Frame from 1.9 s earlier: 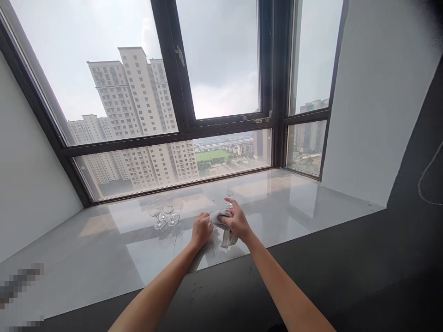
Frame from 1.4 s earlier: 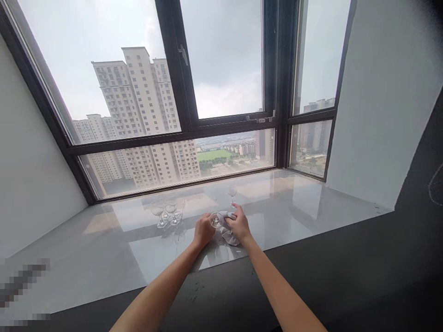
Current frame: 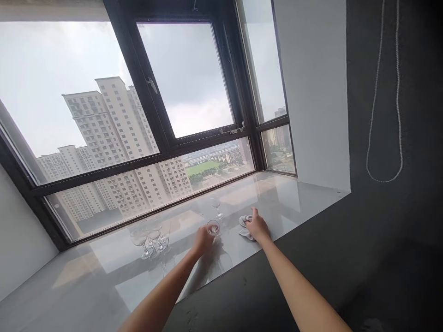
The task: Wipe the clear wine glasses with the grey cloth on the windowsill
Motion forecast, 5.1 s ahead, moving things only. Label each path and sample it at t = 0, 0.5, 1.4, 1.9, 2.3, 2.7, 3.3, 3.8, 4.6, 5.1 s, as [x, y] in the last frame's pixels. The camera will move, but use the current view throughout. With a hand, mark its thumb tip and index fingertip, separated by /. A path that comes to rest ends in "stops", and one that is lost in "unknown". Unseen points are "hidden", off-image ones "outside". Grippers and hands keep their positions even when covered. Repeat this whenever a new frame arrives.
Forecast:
clear wine glass: [213, 228] [223, 214] stops
clear wine glass: [156, 240] [156, 240] [156, 243] [164, 236] [193, 231] stops
left hand: [214, 232]/[216, 235] [226, 217]/[225, 224] [161, 245]/[157, 247] [170, 240]/[171, 246] [199, 235]/[200, 238] stops

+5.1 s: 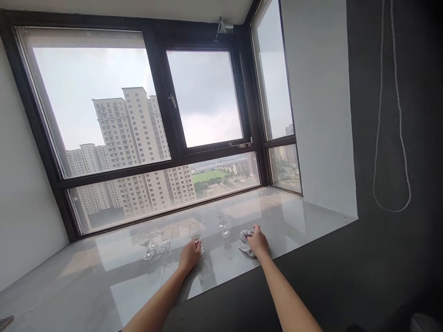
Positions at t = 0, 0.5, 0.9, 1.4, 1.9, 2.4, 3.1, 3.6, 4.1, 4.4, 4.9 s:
grey cloth: [246, 243] [247, 242] [246, 242] [209, 242] [216, 247] [214, 248] [212, 248] [216, 241] [225, 234] [231, 233] [224, 234]
clear wine glass: [195, 235] [197, 234] [201, 237] [204, 244] [210, 246] [208, 247] [208, 247] [207, 242] stops
left hand: [199, 241]/[198, 244] [200, 243]/[200, 242] [202, 245]/[202, 245] [200, 248]/[202, 250] [202, 247]/[205, 248] [201, 246]/[205, 248] [201, 248]/[204, 250] [201, 247]/[202, 253] [201, 246]/[202, 249] [200, 245]/[201, 247] [201, 245]/[200, 252]
right hand: [249, 234]/[252, 225] [251, 235]/[254, 226] [247, 233]/[249, 224] [217, 243]/[209, 227] [222, 246]/[216, 229] [220, 257]/[212, 233] [217, 257]/[211, 229] [221, 245]/[218, 223] [231, 235]/[229, 219] [228, 230]/[232, 217] [222, 236]/[225, 205]

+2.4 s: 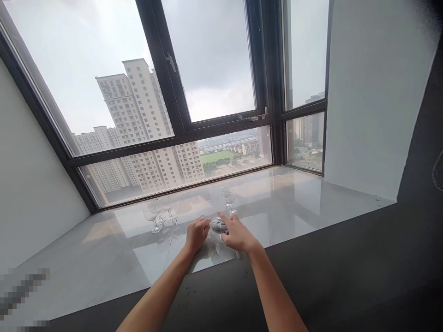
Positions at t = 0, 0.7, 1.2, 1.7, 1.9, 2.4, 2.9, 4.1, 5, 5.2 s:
grey cloth: [219, 227] [217, 227] [221, 220] [231, 214] [237, 213] [228, 217] [233, 217] [261, 219] [264, 222] [263, 223]
clear wine glass: [213, 225] [212, 225] [212, 220] [213, 218] [212, 216] [212, 217] [213, 218] [236, 213] stops
left hand: [206, 224]/[211, 225] [206, 225]/[210, 228] [207, 225]/[207, 230] [207, 223]/[207, 226] [206, 222]/[207, 224] [206, 223]/[205, 229] [206, 223]/[206, 227] [232, 220]/[229, 214] [163, 215]/[161, 222] [160, 217]/[158, 223]
right hand: [225, 236]/[217, 212] [222, 236]/[216, 208] [226, 224]/[224, 203] [238, 216]/[236, 199] [234, 211]/[239, 196] [227, 218]/[230, 183] [229, 217]/[239, 183] [260, 214]/[264, 204] [274, 220]/[278, 209] [274, 221]/[276, 209]

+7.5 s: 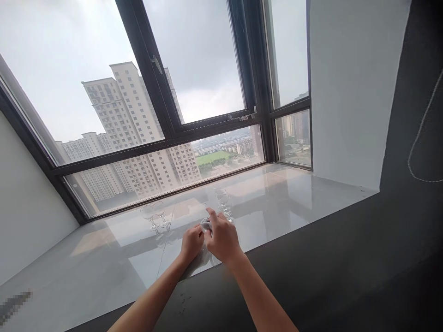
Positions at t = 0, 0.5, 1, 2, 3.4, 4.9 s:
grey cloth: [207, 226] [216, 229] [211, 225] [210, 226] [231, 214] [218, 215]
clear wine glass: [205, 227] [211, 229] [205, 226] [201, 225] [208, 201] [208, 201]
clear wine glass: [165, 219] [165, 219] [165, 219] [165, 219] [163, 217] [202, 221]
left hand: [203, 232]/[204, 239] [203, 230]/[203, 238] [202, 227]/[202, 234] [199, 218]/[198, 227] [169, 214]/[167, 218] [202, 229]/[198, 237]
right hand: [211, 231]/[207, 209] [223, 233]/[212, 211] [216, 226]/[211, 207] [219, 223]/[218, 209] [240, 211]/[242, 201] [226, 212]/[226, 199]

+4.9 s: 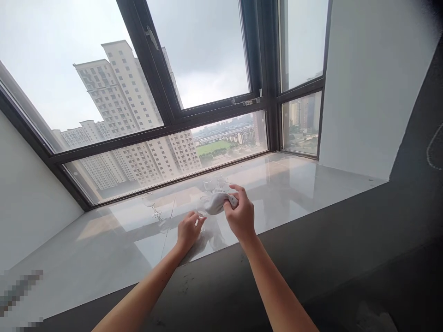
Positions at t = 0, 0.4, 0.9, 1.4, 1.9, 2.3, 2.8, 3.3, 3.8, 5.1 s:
grey cloth: [220, 203] [229, 200] [220, 205] [223, 203] [220, 206] [222, 204] [218, 204] [217, 213] [216, 214] [203, 219]
clear wine glass: [204, 209] [207, 213] [208, 216] [209, 215] [209, 215] [209, 214] [209, 215] [210, 217] [210, 217] [196, 217]
left hand: [203, 217]/[199, 224] [205, 219]/[202, 225] [206, 222]/[204, 228] [208, 222]/[205, 229] [208, 222]/[204, 229] [208, 222]/[204, 229] [208, 222]/[204, 229] [207, 223]/[203, 230] [206, 224]/[204, 229] [196, 212]/[199, 212]
right hand: [229, 201]/[229, 188] [239, 198]/[240, 187] [228, 204]/[226, 192] [233, 201]/[230, 186] [225, 211]/[223, 187] [229, 209]/[225, 190] [226, 211]/[217, 195] [222, 216]/[213, 198] [224, 221]/[212, 200] [214, 222]/[209, 206]

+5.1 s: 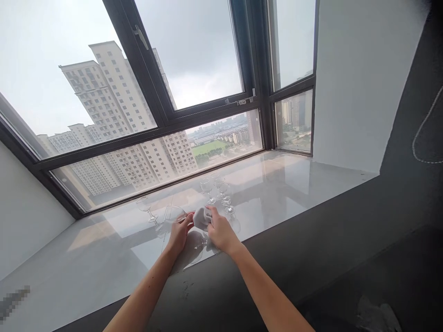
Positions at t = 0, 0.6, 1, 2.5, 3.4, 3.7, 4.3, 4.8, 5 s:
grey cloth: [201, 221] [264, 190] [269, 194] [254, 202] [250, 201] stops
clear wine glass: [194, 219] [209, 205] [211, 200] stops
left hand: [193, 214]/[197, 214] [214, 208]/[210, 218] [215, 206]/[211, 207] [212, 208]/[211, 207] stops
right hand: [213, 224]/[206, 207] [271, 192]/[274, 180] [275, 193]/[277, 184] [260, 202]/[261, 192] [257, 202]/[257, 193] [256, 202]/[255, 194] stops

